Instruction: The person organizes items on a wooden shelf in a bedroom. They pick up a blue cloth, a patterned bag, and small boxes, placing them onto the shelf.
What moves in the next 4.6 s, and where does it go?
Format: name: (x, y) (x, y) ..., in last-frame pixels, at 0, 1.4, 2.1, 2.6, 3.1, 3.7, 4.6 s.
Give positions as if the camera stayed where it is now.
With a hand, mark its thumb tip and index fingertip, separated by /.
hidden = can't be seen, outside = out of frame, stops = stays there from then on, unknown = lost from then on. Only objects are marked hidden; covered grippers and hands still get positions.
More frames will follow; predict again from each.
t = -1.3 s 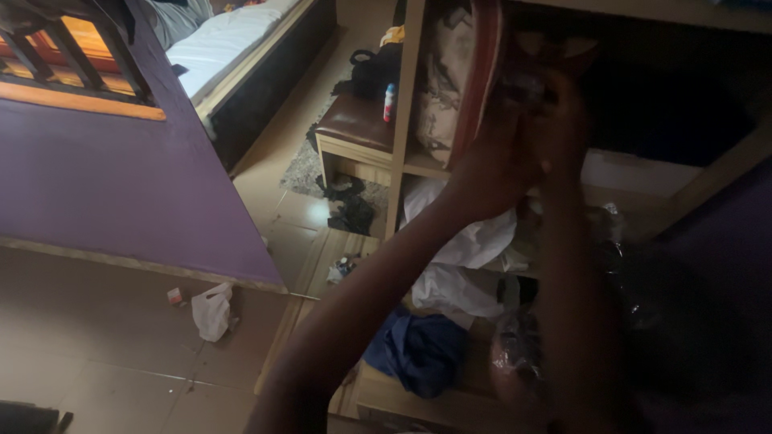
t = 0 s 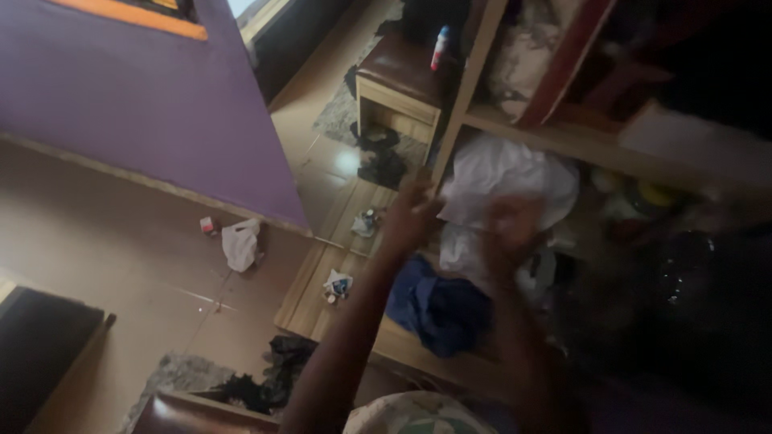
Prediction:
blue cloth: (439, 309) (364, 370) (351, 382) (361, 394) (356, 390) (354, 400) (355, 337)
silver wristwatch: (328, 288) (328, 288) (328, 288) (328, 288) (328, 288) (309, 321) (323, 292)
left hand: (441, 199)/(429, 185) (349, 338)/(344, 326) (341, 378)/(340, 374) (351, 373)/(356, 381) (351, 380)/(353, 385) (326, 384)/(329, 387) (317, 300)/(329, 297)
right hand: (495, 205)/(499, 207) (354, 313)/(350, 319) (354, 362)/(355, 365) (364, 371)/(366, 363) (367, 377)/(370, 368) (339, 365)/(342, 361) (346, 300)/(348, 283)

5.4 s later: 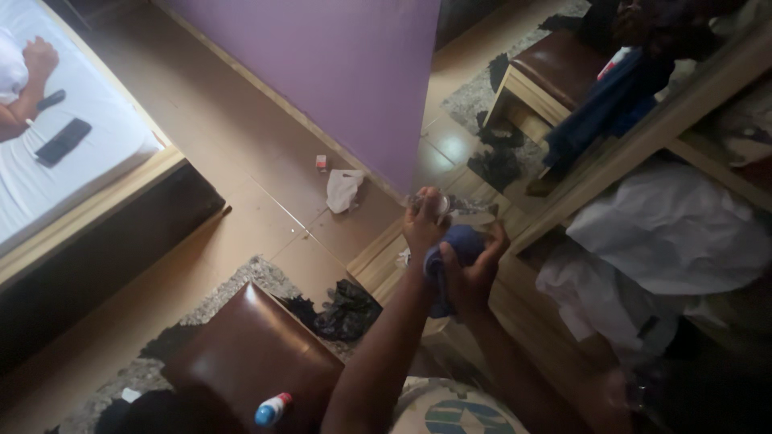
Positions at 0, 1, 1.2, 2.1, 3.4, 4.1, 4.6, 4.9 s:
blue cloth: (454, 259) (528, 348) (527, 324) (527, 316) (534, 319) (554, 325) (572, 292) (540, 295)
silver wristwatch: (444, 206) hidden hidden (476, 234) (473, 222) (464, 227) (472, 216) (477, 211)
left hand: (431, 195)/(431, 193) (488, 207)/(478, 185) (477, 208)/(485, 199) (465, 214)/(484, 210) (463, 204)/(488, 205) (464, 186)/(486, 198) (501, 201)/(507, 216) (470, 194)/(492, 201)
right hand: (444, 246)/(493, 220) (486, 197)/(516, 184) (480, 206)/(508, 189) (536, 227)/(524, 222) (507, 232)/(520, 227) (553, 222)/(558, 216) (537, 194)/(552, 201) (497, 235)/(514, 234)

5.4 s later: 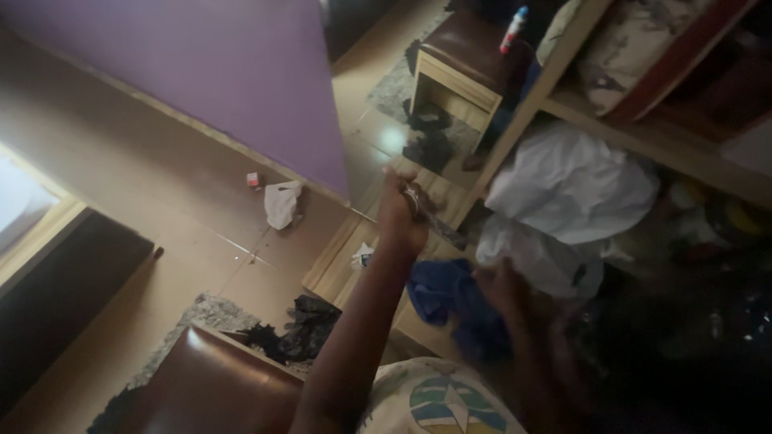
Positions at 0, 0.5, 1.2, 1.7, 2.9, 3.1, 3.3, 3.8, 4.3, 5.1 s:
blue cloth: (458, 304) (488, 324) stops
silver wristwatch: (417, 200) (448, 221) (476, 245) hidden (675, 201) outside outside outside hidden hidden
left hand: (387, 170)/(411, 177) (433, 185)/(443, 190) (468, 200)/(479, 212) (415, 185)/(437, 187) (668, 240)/(684, 224) outside outside outside outside outside
right hand: (474, 272)/(497, 264) (482, 233)/(470, 228) (499, 207)/(481, 201) (450, 242)/(448, 216) (760, 285)/(748, 253) outside outside outside outside outside

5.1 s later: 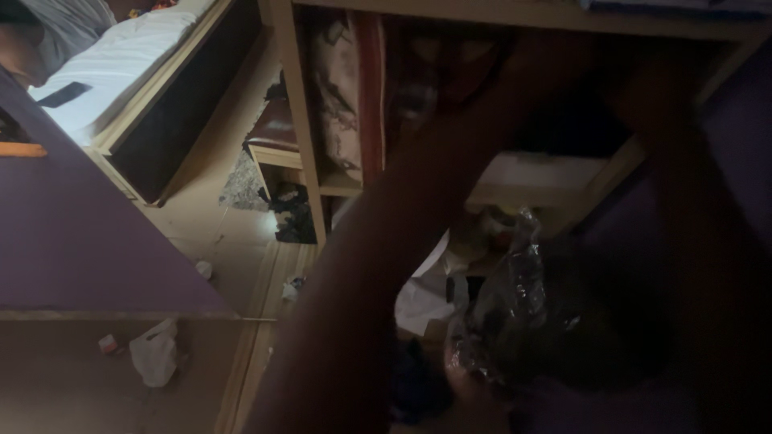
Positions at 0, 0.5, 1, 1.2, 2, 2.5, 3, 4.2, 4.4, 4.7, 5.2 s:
blue cloth: (417, 381) (417, 381) (417, 381) (417, 381) (358, 417) outside outside outside outside outside outside
peach fabric pouch: (296, 409) (296, 409) (296, 409) (296, 409) (296, 409) (296, 409) (296, 409) (323, 432) outside outside outside
left hand: (608, 39)/(598, 25) (603, 53)/(597, 37) (463, 256)/(459, 247) (380, 303)/(386, 291) (247, 421)/(249, 421) outside outside outside outside outside outside
right hand: (601, 73)/(620, 58) (599, 76)/(616, 61) (555, 234)/(568, 227) (379, 310)/(388, 301) (345, 399)/(346, 381) (299, 432)/(298, 418) outside outside outside outside outside

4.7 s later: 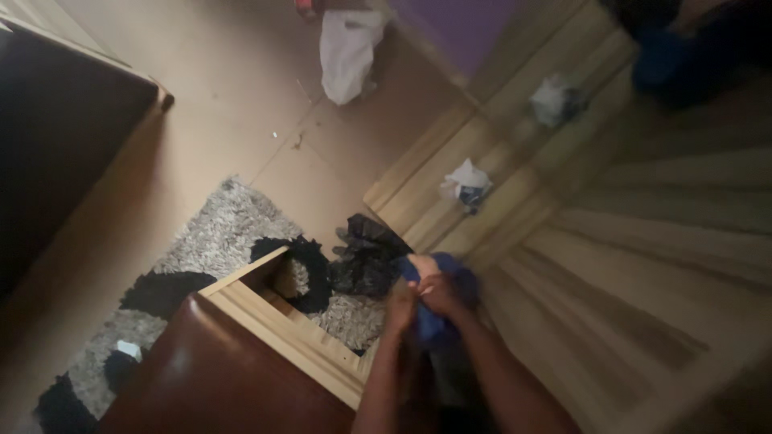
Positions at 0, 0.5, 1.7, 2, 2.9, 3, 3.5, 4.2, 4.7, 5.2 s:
blue cloth: (439, 301) (461, 319) outside outside (608, 419) outside stops
peach fabric pouch: (423, 268) (441, 318) outside outside outside outside hidden hidden hidden hidden
left hand: (418, 279)/(419, 287) (440, 290)/(454, 287) outside unknown
right hand: (410, 285)/(415, 286) (449, 374)/(442, 363) unknown

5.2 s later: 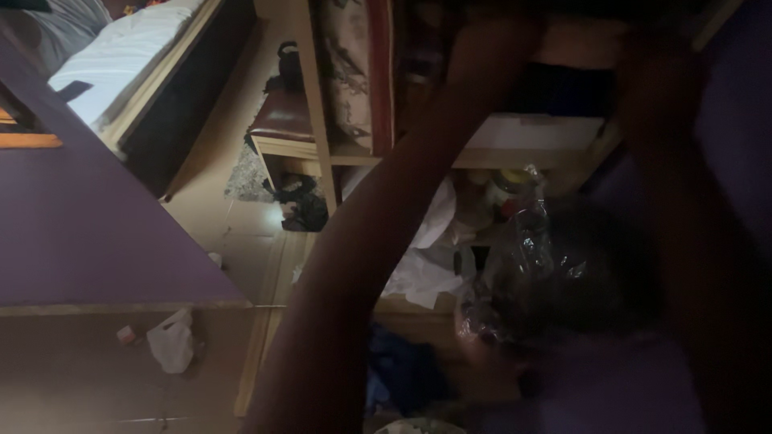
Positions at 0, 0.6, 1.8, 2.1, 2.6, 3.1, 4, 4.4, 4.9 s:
peach fabric pouch: (581, 42) (569, 37) hidden hidden hidden (577, 78) stops
small clear glass bottle: hidden hidden hidden hidden hidden hidden (650, 73) (643, 51) (635, 57)
left hand: (514, 43)/(515, 39) (502, 80)/(520, 34) (447, 185)/(457, 162) (453, 233)/(474, 210) (400, 361)/(402, 333) (374, 352)/(370, 332) (547, 107)/(558, 61) (549, 92)/(563, 48) (543, 98)/(561, 52)
right hand: (632, 54)/(634, 52) (619, 70)/(611, 34) (442, 260)/(453, 254) (439, 270)/(448, 260) (412, 331)/(419, 317) (395, 343)/(412, 331) (647, 101)/(642, 79) (612, 86)/(682, 43) (604, 73)/(672, 23)

